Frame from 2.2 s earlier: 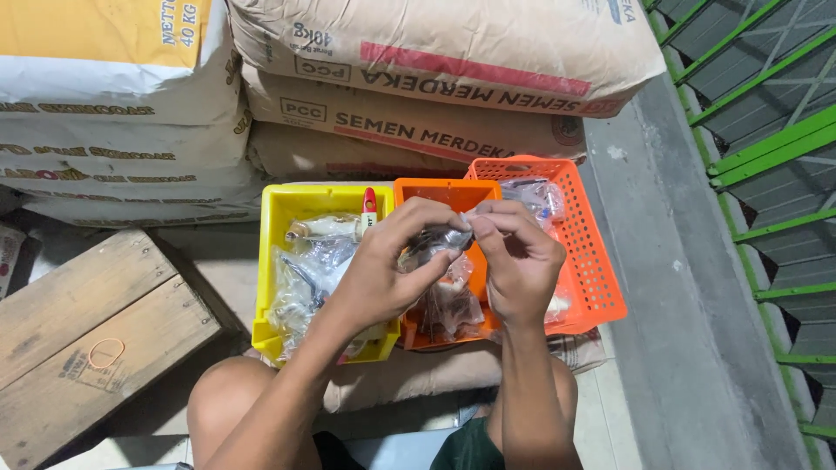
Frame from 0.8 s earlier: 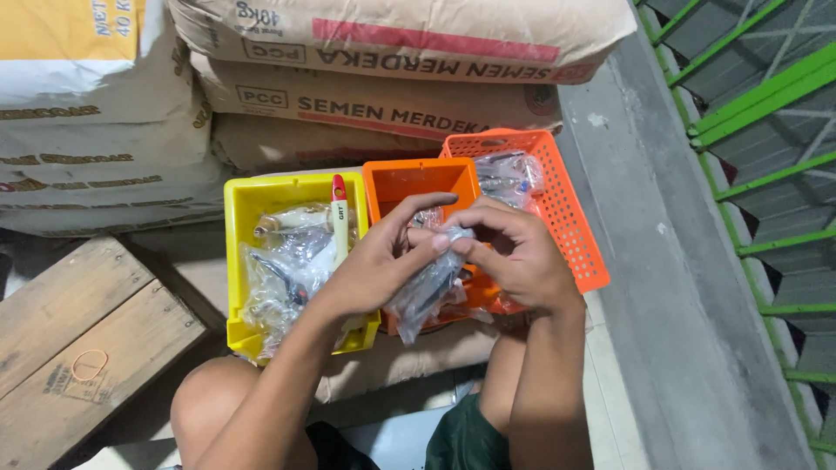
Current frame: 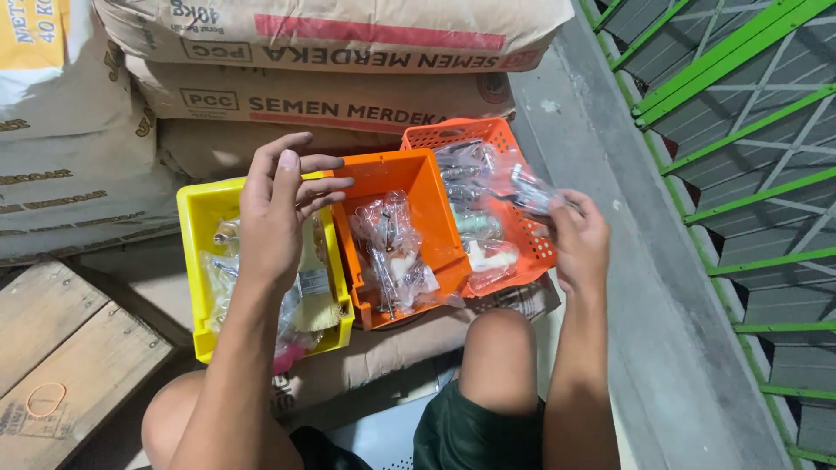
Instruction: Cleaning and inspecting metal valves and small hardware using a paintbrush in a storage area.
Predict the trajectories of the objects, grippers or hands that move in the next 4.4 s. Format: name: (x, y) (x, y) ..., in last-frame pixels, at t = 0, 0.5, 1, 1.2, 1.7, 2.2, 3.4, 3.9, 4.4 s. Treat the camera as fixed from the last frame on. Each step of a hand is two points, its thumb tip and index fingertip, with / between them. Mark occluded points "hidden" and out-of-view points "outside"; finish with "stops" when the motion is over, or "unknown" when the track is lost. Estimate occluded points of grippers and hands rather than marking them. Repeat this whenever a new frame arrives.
metal valve wrapped in clear plastic: (522, 189) (467, 161) (470, 161) (469, 160) (462, 162) stops
metal tap valve with black lever: (233, 281) (233, 281) (233, 281) (233, 281) (233, 281) (233, 281) (224, 278) (340, 234) (361, 172)
clear plastic bag: (222, 281) (222, 281) (222, 281) (222, 281) (222, 281) (222, 281) (187, 294) (319, 240) (344, 150)
left hand: (286, 154)/(308, 136) (263, 144)/(283, 126) (265, 142)/(282, 124) (260, 143)/(278, 125) (240, 138)/(250, 118) (204, 144)/(209, 123) (142, 171)/(155, 150) (346, 207)/(353, 191) (336, 158)/(341, 154)
right hand: (557, 204)/(561, 196) (490, 163)/(487, 147) (498, 167)/(498, 152) (491, 170)/(498, 157) (475, 194)/(476, 148) (413, 290)/(395, 260) (265, 226)/(273, 219) (355, 195)/(353, 170) (430, 165)/(422, 168)

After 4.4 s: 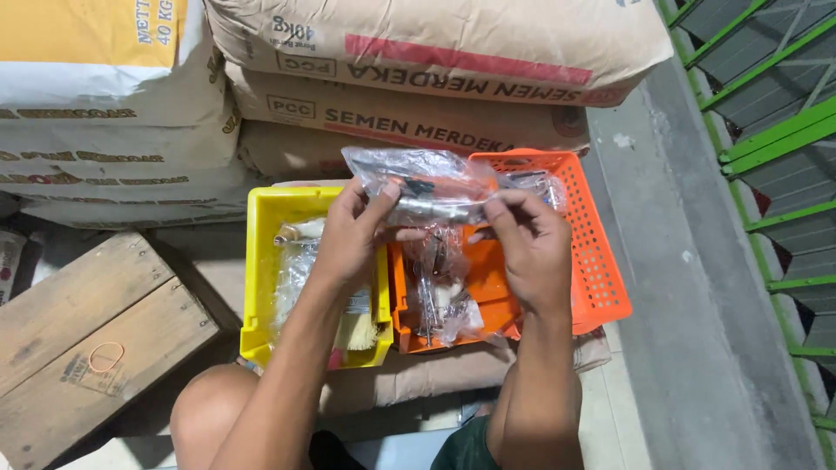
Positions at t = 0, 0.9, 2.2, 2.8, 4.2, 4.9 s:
metal tap valve with black lever: (428, 205) (443, 278) (410, 230) (408, 270) (494, 216) (678, 243)
clear plastic bag: (418, 187) (438, 265) (409, 227) (416, 268) (401, 191) (461, 263)
left hand: (403, 183)/(407, 178) (436, 250)/(449, 250) (391, 226)/(393, 226) (397, 249)/(393, 254) (359, 184)/(380, 198) (449, 291)/(412, 278)
right hand: (497, 202)/(488, 203) (489, 238)/(492, 273) (474, 243)/(446, 235) (417, 294)/(414, 256) (526, 223)/(517, 209) (748, 258)/(700, 226)

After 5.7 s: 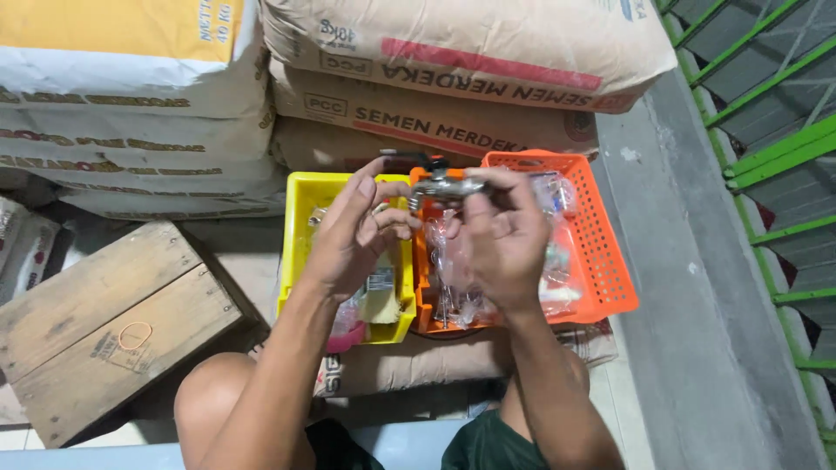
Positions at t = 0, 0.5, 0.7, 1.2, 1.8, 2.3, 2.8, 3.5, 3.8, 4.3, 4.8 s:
metal tap valve with black lever: (444, 189) (328, 188) (351, 183) (374, 176) (425, 207) (440, 224) (442, 205) (441, 196) (452, 199) (428, 197) (422, 199)
cream paintbrush with red tip: (383, 268) (383, 268) (383, 268) (468, 185) (553, 152) (582, 148) (596, 151) (500, 157) (494, 148) (542, 158) (534, 161)
left hand: (367, 183)/(386, 162) (299, 162)/(340, 192) (324, 153)/(360, 192) (401, 178)/(408, 199) (442, 248)/(458, 258) (443, 245)/(454, 259) (445, 224)/(457, 231) (441, 219)/(436, 194) (455, 220)/(457, 173) (420, 178)/(438, 233) (415, 173)/(436, 231)
right hand: (475, 194)/(471, 173) (387, 237)/(402, 227) (373, 273)/(397, 252) (453, 201)/(450, 200) (502, 198)/(501, 183) (538, 185)/(534, 172) (596, 177)/(563, 176) (459, 212)/(466, 199) (450, 197)/(455, 188) (554, 179)/(512, 169) (522, 200)/(507, 181)

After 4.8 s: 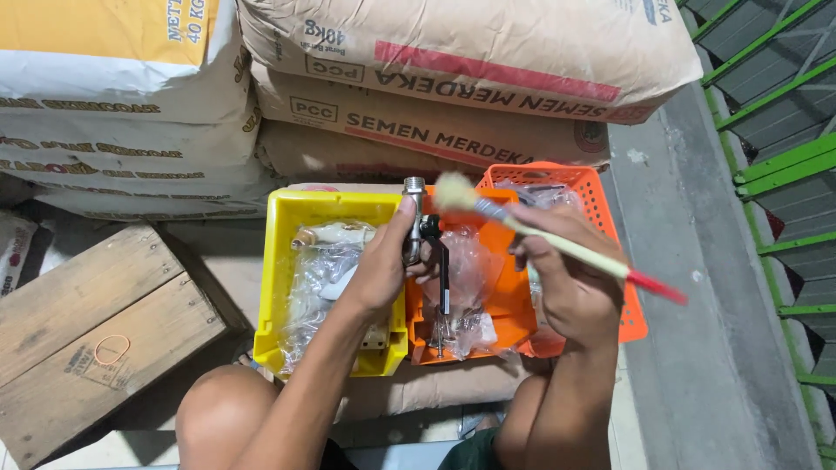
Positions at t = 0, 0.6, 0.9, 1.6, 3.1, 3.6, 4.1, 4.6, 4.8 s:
metal tap valve with black lever: (417, 226) (436, 244) (424, 227) (420, 213) (460, 222) (461, 213) (459, 227) (466, 228) (482, 219)
cream paintbrush with red tip: (555, 240) (572, 240) (592, 221) (425, 241) (361, 179) (381, 189) (333, 175) (378, 200) (348, 182)
left hand: (409, 198)/(432, 261) (440, 201)/(470, 252) (418, 209)/(451, 255) (402, 203)/(445, 240) (357, 172)/(351, 146) (401, 192)/(406, 179) (352, 171)/(360, 163) (402, 199)/(404, 194) (371, 178)/(377, 172)
right hand: (531, 238)/(513, 214) (553, 232)/(516, 228) (578, 205)/(538, 200) (482, 219)/(424, 216) (487, 238)/(464, 211) (478, 243)/(471, 203) (494, 239)/(467, 216) (492, 230)/(472, 201) (511, 225)/(485, 202)

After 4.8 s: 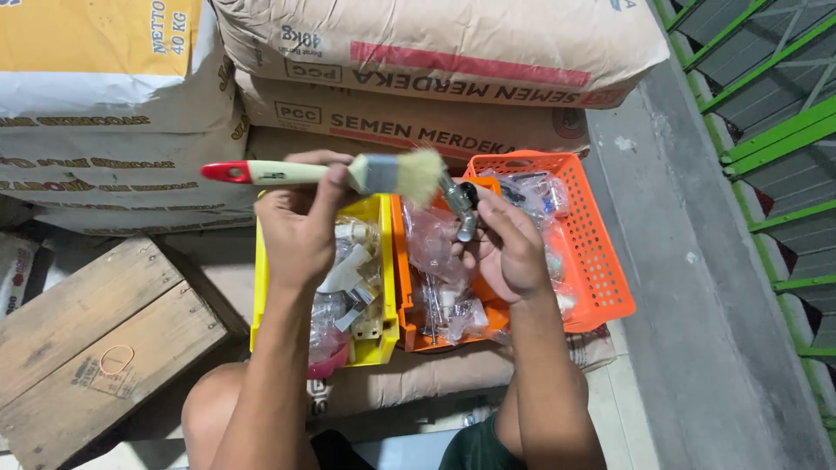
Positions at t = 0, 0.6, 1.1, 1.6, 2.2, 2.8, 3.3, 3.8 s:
metal tap valve with black lever: (461, 206) (479, 200) (470, 208) (471, 177) (464, 201) (490, 203) (504, 187) (502, 190)
cream paintbrush with red tip: (324, 174) (311, 175) (332, 184) (340, 185) (322, 181) (321, 179) (304, 179) (318, 189)
left hand: (345, 169)/(352, 163) (338, 163)/(340, 158) (358, 178)/(362, 172) (371, 181)/(369, 170) (357, 181)/(359, 176) (335, 170)/(343, 165) (327, 169)/(328, 162) (337, 183)/(339, 171)
right hand: (488, 209)/(463, 190) (516, 207)/(485, 178) (501, 212)/(476, 176) (474, 217)/(501, 151) (471, 219)/(482, 211) (514, 214)/(528, 205) (536, 200)/(540, 189) (516, 206)/(506, 184)

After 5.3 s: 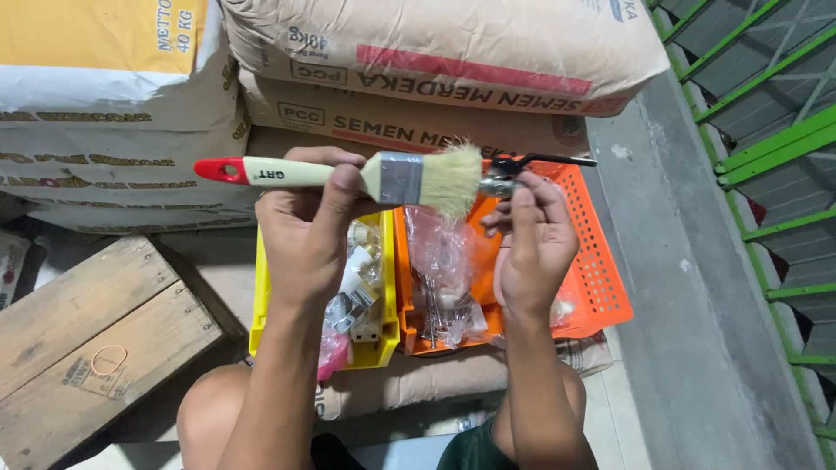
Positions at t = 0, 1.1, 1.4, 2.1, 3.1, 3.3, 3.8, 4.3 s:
metal tap valve with black lever: (500, 183) (490, 223) (499, 211) (498, 229) (504, 229) (502, 212) (457, 207) (426, 216)
cream paintbrush with red tip: (340, 175) (348, 182) (360, 187) (350, 177) (349, 173) (366, 197) (433, 207) (574, 187)
left hand: (348, 168)/(358, 162) (379, 179)/(386, 176) (384, 186)/(389, 178) (363, 172)/(374, 168) (363, 169)/(373, 164) (358, 184)/(378, 187) (450, 207)/(456, 223) (450, 236)/(445, 163)
right hand: (523, 193)/(524, 176) (526, 210)/(515, 196) (529, 202)/(515, 190) (538, 208)/(520, 194) (543, 201)/(521, 192) (538, 196)/(518, 185) (468, 210)/(455, 181) (523, 226)/(530, 199)

